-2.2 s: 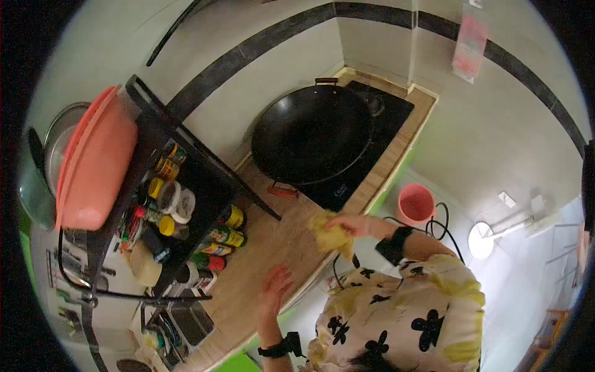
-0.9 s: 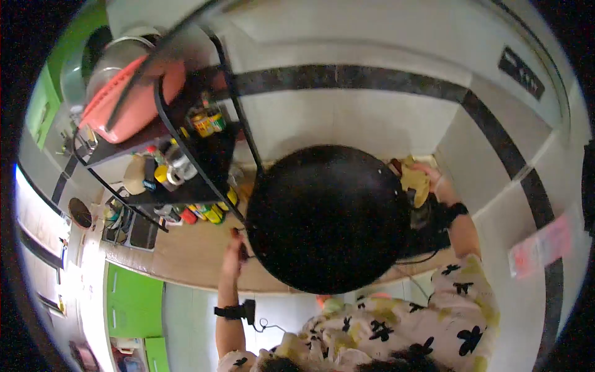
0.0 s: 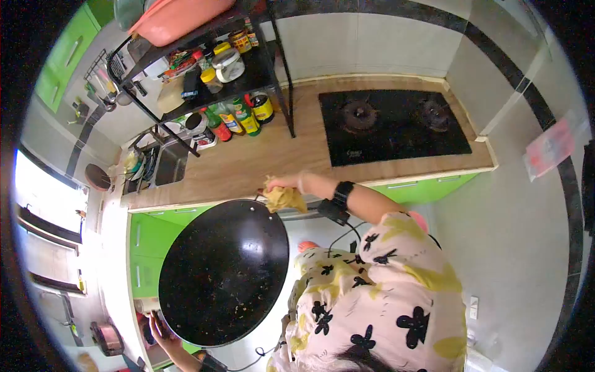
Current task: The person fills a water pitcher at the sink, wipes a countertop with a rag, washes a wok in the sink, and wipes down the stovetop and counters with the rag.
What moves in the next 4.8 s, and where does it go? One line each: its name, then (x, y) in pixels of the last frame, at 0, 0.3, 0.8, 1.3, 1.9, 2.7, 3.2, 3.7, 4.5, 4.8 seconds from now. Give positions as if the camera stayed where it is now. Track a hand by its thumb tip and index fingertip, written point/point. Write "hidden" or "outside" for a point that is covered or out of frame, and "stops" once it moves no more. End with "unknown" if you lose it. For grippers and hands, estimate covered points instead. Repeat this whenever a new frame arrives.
large black wok: (224, 272) (172, 256) (133, 224) (131, 185) (141, 180) stops
yellow rag: (284, 197) (204, 190) (169, 174) (163, 156) (153, 131) (157, 129) (152, 142) (147, 179) (156, 181) (149, 179)
left hand: (152, 322)/(154, 311) (128, 311)/(131, 306) (100, 260)/(100, 265) (110, 206)/(110, 207) (115, 203)/(115, 203) stops
right hand: (267, 189)/(269, 198) (196, 187)/(194, 190) (161, 169)/(163, 173) (160, 150)/(162, 152) (149, 127)/(152, 124) (153, 127)/(155, 128) (150, 141)/(152, 140) (148, 187)/(148, 178) (158, 185)/(156, 184) (149, 185)/(147, 180)

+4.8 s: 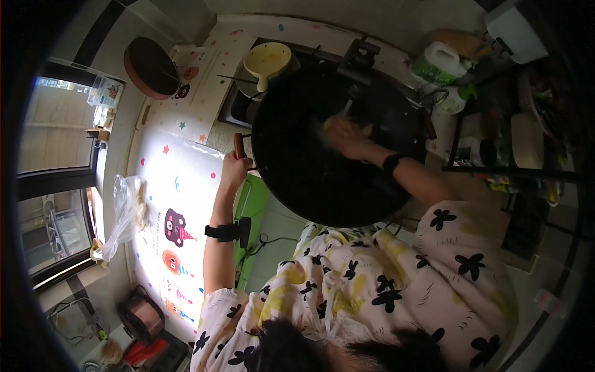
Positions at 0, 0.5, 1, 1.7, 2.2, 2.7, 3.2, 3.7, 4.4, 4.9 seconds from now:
large black wok: (337, 149) (339, 147) (343, 146) (366, 143) (359, 140) (353, 138) (345, 142) (338, 143) stops
yellow rag: (337, 130) (352, 157) (321, 173) (379, 157) (356, 129) (337, 142) (343, 130) (342, 131) (347, 122) (347, 122)
left hand: (249, 160)/(245, 159) (249, 154)/(247, 154) (250, 152)/(248, 151) (296, 115)/(290, 112) (278, 120)/(272, 118) (271, 128)/(265, 124) (252, 137)/(250, 129) (247, 144)/(241, 140) (242, 149)/(237, 146) (241, 152)/(237, 149)
right hand: (338, 145)/(329, 128) (353, 169)/(341, 159) (328, 187)/(314, 178) (378, 155)/(379, 154) (357, 135)/(358, 130) (337, 141)/(338, 137) (347, 116)/(346, 117) (335, 103)/(339, 112) (346, 106)/(349, 102) (363, 85)/(363, 82)

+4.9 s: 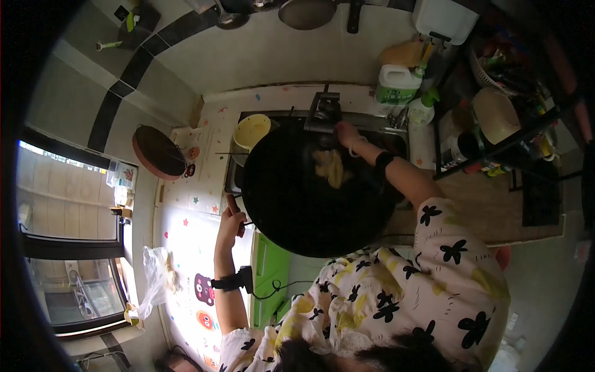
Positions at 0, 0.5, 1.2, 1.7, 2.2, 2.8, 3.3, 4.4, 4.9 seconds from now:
large black wok: (320, 190) (312, 192) (320, 190) (318, 190) (315, 191) (317, 187) (288, 213) (193, 240) (192, 239)
yellow rag: (331, 168) (331, 168) (331, 168) (331, 168) (327, 181) (329, 188) (329, 188) (329, 188) (237, 221)
left hand: (243, 215)/(240, 213) (242, 220)/(239, 217) (241, 216)/(240, 218) (241, 216)/(239, 217) (240, 217)/(238, 217) (238, 218)/(235, 220) (201, 230)/(201, 228) (167, 283)/(167, 282) (167, 285)/(159, 285)
right hand: (335, 131)/(335, 128) (315, 83)/(325, 85) (381, 148)/(388, 132) (376, 144)/(381, 132) (333, 190)/(325, 177) (383, 140)/(382, 133) (369, 166)/(372, 166) (202, 187)/(195, 175) (202, 242)/(196, 235)

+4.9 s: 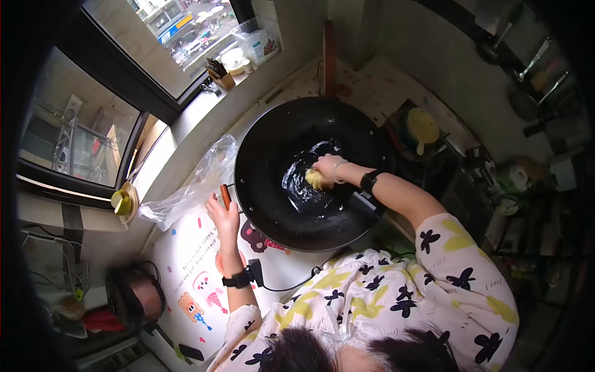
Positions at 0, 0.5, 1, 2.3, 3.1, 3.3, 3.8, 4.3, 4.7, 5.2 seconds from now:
yellow rag: (316, 178) (313, 170) (301, 156) (411, 194) (421, 228) (424, 217) (426, 210) (430, 203) (432, 198) hidden
dark metal faucet: (478, 162) (478, 162) (478, 162) (478, 162) (478, 173) (473, 172) (486, 173) stops
left hand: (232, 202)/(219, 195) (301, 153)/(297, 155) (320, 148)/(308, 157) (471, 156)/(461, 150) (473, 148)/(468, 149) (471, 149)/(465, 151) (469, 159)/(467, 164) (477, 192)/(479, 197) (467, 200)/(464, 199) (465, 199)/(463, 206)
right hand: (326, 183)/(319, 171) (316, 178)/(315, 168) (313, 182)/(314, 173) (463, 196)/(455, 196) (474, 213)/(471, 215) (476, 203)/(474, 207) (479, 196)/(478, 198) (481, 201)/(480, 199) (458, 209)/(457, 206) (467, 205)/(464, 208)

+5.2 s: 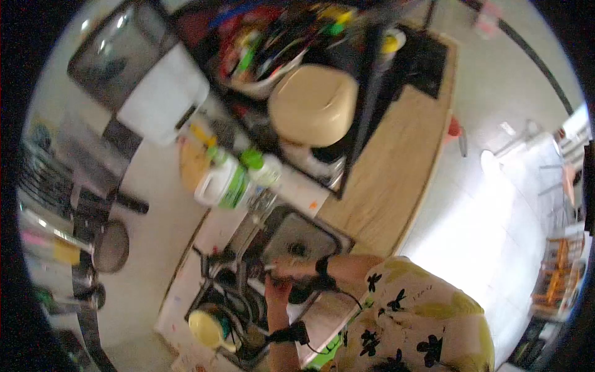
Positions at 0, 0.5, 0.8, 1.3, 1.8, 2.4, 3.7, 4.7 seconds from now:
yellow rag: hidden hidden hidden (276, 268) (267, 258) (277, 270) (274, 300) hidden
left hand: (267, 275)/(276, 270) (262, 276)/(271, 274) (262, 272)/(269, 267) (260, 258)/(258, 252) (263, 280)/(263, 283) (263, 271)/(259, 261) (257, 284)/(269, 274) (264, 254)/(252, 253)
right hand: (275, 273)/(279, 271) (270, 279)/(276, 277) (268, 278)/(272, 276) (295, 265)/(286, 253) (271, 282)/(263, 270) (270, 262)/(267, 266) (274, 300)/(266, 300) (286, 299)/(285, 293)

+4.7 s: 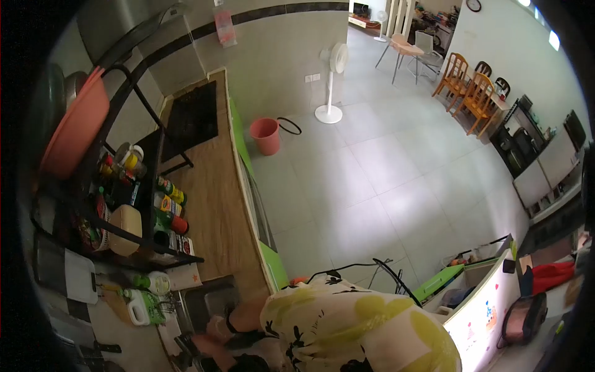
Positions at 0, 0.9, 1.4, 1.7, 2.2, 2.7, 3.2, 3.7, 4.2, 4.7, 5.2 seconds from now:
yellow rag: hidden hidden (251, 314) (266, 186) (244, 121) (226, 90) (212, 91) (210, 88) (207, 84) (182, 98) (173, 133)
left hand: (200, 329)/(196, 335) (207, 309)/(205, 313) (226, 310)/(224, 311) (252, 179)/(245, 180) (227, 111)/(220, 112) (223, 96)/(220, 95) (189, 126)/(192, 128) (215, 136)/(205, 151) (217, 134)/(203, 142) (220, 133)/(205, 144) (216, 128)/(201, 138)
right hand: (214, 340)/(214, 338) (217, 326)/(220, 332) (231, 229)/(227, 237) (267, 183)/(254, 191) (256, 117)/(254, 124) (226, 81)/(221, 85) (206, 93)/(207, 88) (209, 90)/(205, 87) (206, 87)/(201, 87) (181, 100)/(176, 100) (178, 133)/(173, 132)

